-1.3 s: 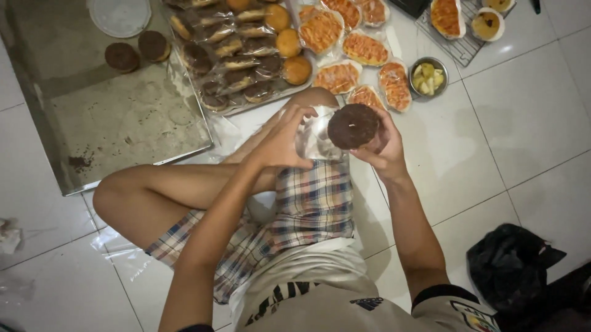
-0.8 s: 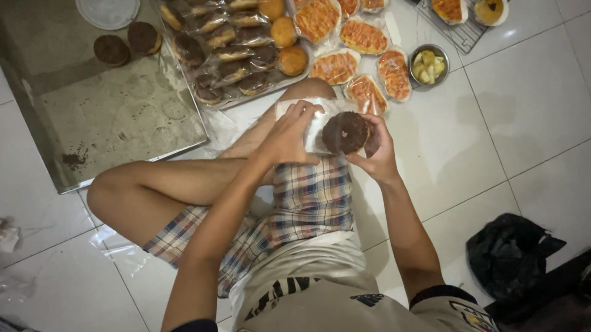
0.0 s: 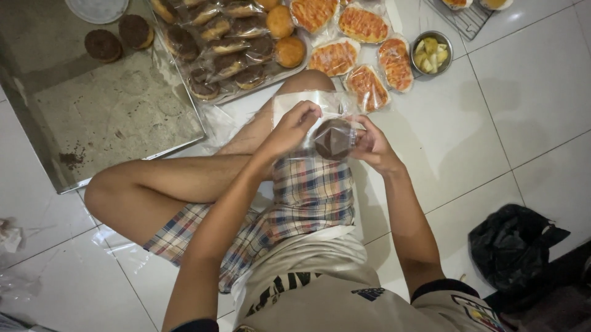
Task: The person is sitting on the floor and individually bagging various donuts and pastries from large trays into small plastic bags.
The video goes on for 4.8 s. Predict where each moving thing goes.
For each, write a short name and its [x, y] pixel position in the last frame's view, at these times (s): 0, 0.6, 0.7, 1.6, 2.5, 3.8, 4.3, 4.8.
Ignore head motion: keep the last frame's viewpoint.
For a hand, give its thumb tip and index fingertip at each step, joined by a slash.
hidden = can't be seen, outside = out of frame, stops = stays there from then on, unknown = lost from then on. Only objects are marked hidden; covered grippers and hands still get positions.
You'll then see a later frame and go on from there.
chocolate-topped ring donut: [333, 139] [331, 132] [328, 127] [318, 108] [326, 131] [318, 135] [321, 144] [321, 145]
small clear plastic bag: [325, 137] [325, 138] [325, 134] [320, 114] [328, 124] [320, 126] [322, 132] [326, 130]
left hand: [318, 114]/[323, 117] [315, 112]/[322, 112] [314, 108]/[319, 107] [290, 96]/[294, 93] [349, 165]/[324, 107] [303, 117]/[303, 113] [296, 134]/[300, 130] [323, 114]/[320, 110]
right hand: [347, 157]/[349, 116] [360, 133]/[356, 112] [369, 117]/[359, 112] [355, 106]/[355, 106] [339, 98]/[344, 101] [347, 118]/[344, 119] [345, 124]/[341, 116] [343, 115]/[340, 109]

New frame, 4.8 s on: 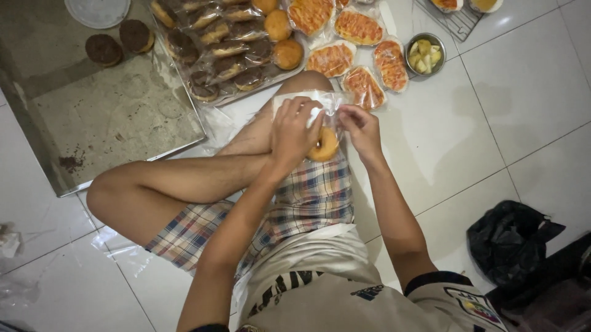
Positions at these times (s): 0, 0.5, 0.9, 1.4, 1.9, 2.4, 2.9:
left hand: [322, 113]/[319, 109] [340, 108]/[340, 107] [337, 110]/[339, 108] [340, 110]/[339, 106] [325, 107]/[324, 99] [342, 109]/[339, 107] [316, 94]/[315, 90]

